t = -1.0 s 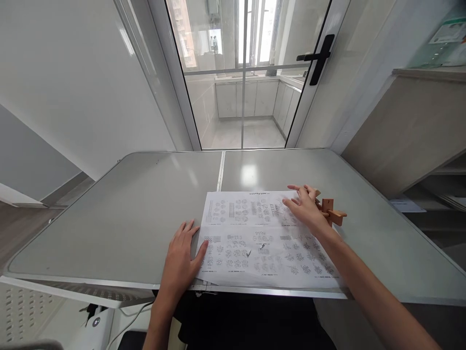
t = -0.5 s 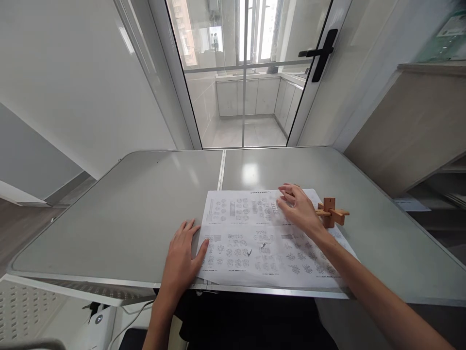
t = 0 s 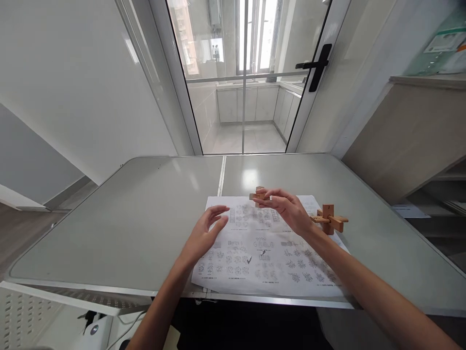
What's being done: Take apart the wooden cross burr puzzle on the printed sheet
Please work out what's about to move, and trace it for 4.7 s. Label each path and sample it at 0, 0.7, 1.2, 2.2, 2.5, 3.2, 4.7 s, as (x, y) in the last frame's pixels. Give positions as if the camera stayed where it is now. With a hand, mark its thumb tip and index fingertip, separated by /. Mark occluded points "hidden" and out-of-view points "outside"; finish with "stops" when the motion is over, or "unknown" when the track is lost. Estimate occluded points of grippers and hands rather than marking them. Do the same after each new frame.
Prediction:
small pale wooden burr puzzle: (258, 196) (257, 207) (254, 207) (249, 205) (248, 206) (248, 211) (250, 210)
left hand: (227, 217)/(227, 210) (257, 214)/(260, 204) (259, 221)/(255, 200) (258, 215)/(249, 197) (258, 216)/(248, 197) (256, 221)/(250, 203) (255, 210)/(257, 205)
right hand: (271, 198)/(266, 201) (276, 196)/(277, 209) (273, 196)/(268, 199) (256, 207)/(253, 203) (257, 206)/(255, 205) (256, 209)/(256, 213) (253, 214)/(248, 205)

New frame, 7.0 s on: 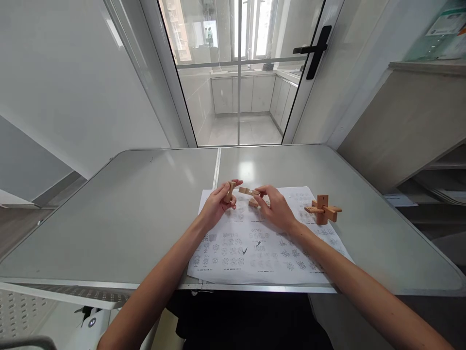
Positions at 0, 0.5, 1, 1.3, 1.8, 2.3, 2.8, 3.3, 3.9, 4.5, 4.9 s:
small pale wooden burr puzzle: (232, 196) (253, 204) (253, 206) (252, 207) (253, 209) (252, 214) (238, 202) (217, 194) (211, 196) stops
left hand: (232, 184)/(241, 184) (251, 204)/(248, 204) (257, 222)/(257, 220) (257, 226)/(257, 223) (258, 226)/(258, 219) (260, 228)/(257, 209) (244, 205)/(238, 194) (222, 194)/(215, 188) (237, 202)/(244, 200) (242, 212)/(245, 220) (241, 211)/(244, 220)
right hand: (256, 196)/(255, 195) (264, 190)/(265, 192) (262, 195)/(264, 196) (261, 198)/(260, 197) (261, 201)/(262, 205) (258, 200)/(258, 211) (256, 198)/(255, 204) (255, 200)/(254, 207) (255, 201)/(254, 207) stops

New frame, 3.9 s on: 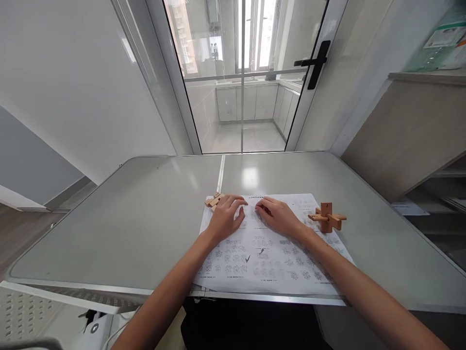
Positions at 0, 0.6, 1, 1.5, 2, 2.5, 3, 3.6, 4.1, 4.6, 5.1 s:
brown puzzle plank with closed slot: (328, 218) (328, 218) (328, 218) (326, 218) (323, 220) (318, 226) (295, 227) (274, 237) stops
notched brown puzzle plank marked 3: (326, 217) (326, 217) (326, 217) (326, 213) (319, 218) (315, 226) (296, 229) (274, 240) (272, 239) stops
notched brown puzzle plank: (335, 223) (335, 223) (335, 223) (333, 221) (313, 214) (310, 220) (297, 226) (273, 236) (270, 235) stops
left hand: (241, 208)/(247, 207) (245, 218)/(248, 226) (245, 218)/(248, 226) (245, 218)/(248, 226) (245, 218)/(248, 226) (245, 218)/(248, 226) (249, 220)/(253, 225) (257, 221)/(260, 216) (257, 219)/(262, 216) (259, 221)/(263, 218) (262, 225)/(266, 218)
right hand: (258, 207)/(257, 213) (259, 208)/(258, 214) (260, 210)/(258, 215) (326, 222)/(331, 214) (322, 224)/(326, 220) (319, 229)/(324, 231) (311, 228)/(308, 230) (288, 236)/(283, 237) (286, 236)/(281, 237) stops

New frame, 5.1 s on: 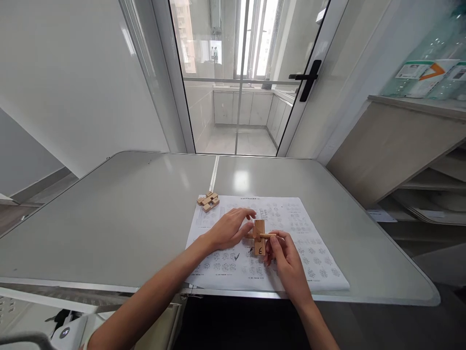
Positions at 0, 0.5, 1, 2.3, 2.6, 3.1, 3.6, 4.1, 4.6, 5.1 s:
brown puzzle plank with closed slot: (261, 236) (261, 236) (260, 235) (259, 234) (261, 235) (267, 232) (268, 230) (266, 231) stops
notched brown puzzle plank: (256, 233) (257, 234) (255, 234) (253, 232) (251, 230) (245, 217) stops
left hand: (252, 224)/(256, 218) (262, 260)/(264, 217) (259, 259)/(264, 225) (262, 244)/(268, 222) (263, 238)/(268, 219) (254, 220)/(257, 211) (249, 230)/(247, 202) (251, 232)/(248, 202) (258, 254)/(264, 212) (261, 260)/(268, 220)

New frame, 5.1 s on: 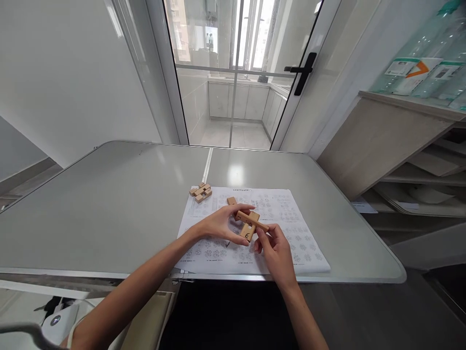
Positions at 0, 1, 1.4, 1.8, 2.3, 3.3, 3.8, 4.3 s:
brown puzzle plank with closed slot: (252, 221) (262, 219) (256, 218) (255, 232) (260, 237) (272, 232) (267, 232) (265, 232)
notched brown puzzle plank marked 3: (249, 227) (252, 228) (247, 227) (243, 224) (243, 224) (239, 195) (230, 193) (245, 206)
notched brown puzzle plank: (232, 202) (232, 202) (232, 202) (232, 202) (232, 202) (232, 202) (232, 202) (240, 221)
left hand: (249, 247)/(257, 210) (248, 213)/(250, 203) (255, 222)/(255, 228) (253, 229)/(250, 233) (253, 233)/(247, 232) (237, 195)/(241, 190) (234, 205)/(236, 197) (243, 215)/(249, 212)
right hand: (259, 228)/(258, 233) (265, 227)/(267, 233) (257, 232)/(261, 226) (257, 232)/(253, 224) (262, 235)/(257, 226) (271, 223)/(272, 213) (266, 225)/(267, 211) (264, 225)/(265, 214)

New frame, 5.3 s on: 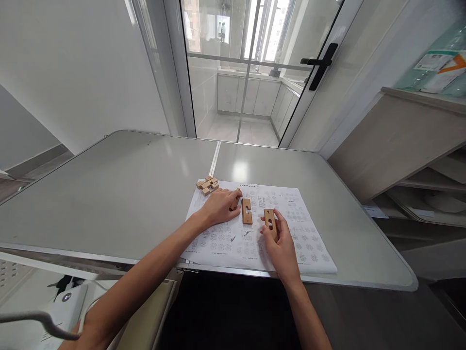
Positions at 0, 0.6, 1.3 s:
brown puzzle plank with closed slot: (270, 225) (264, 224) (256, 220)
notched brown puzzle plank marked 3: (235, 201) (236, 206) (238, 212)
left hand: (239, 207)/(242, 199) (240, 213)/(242, 200) (242, 218)/(249, 203)
right hand: (264, 224)/(272, 209) (262, 227)/(268, 210) (255, 229)/(262, 211)

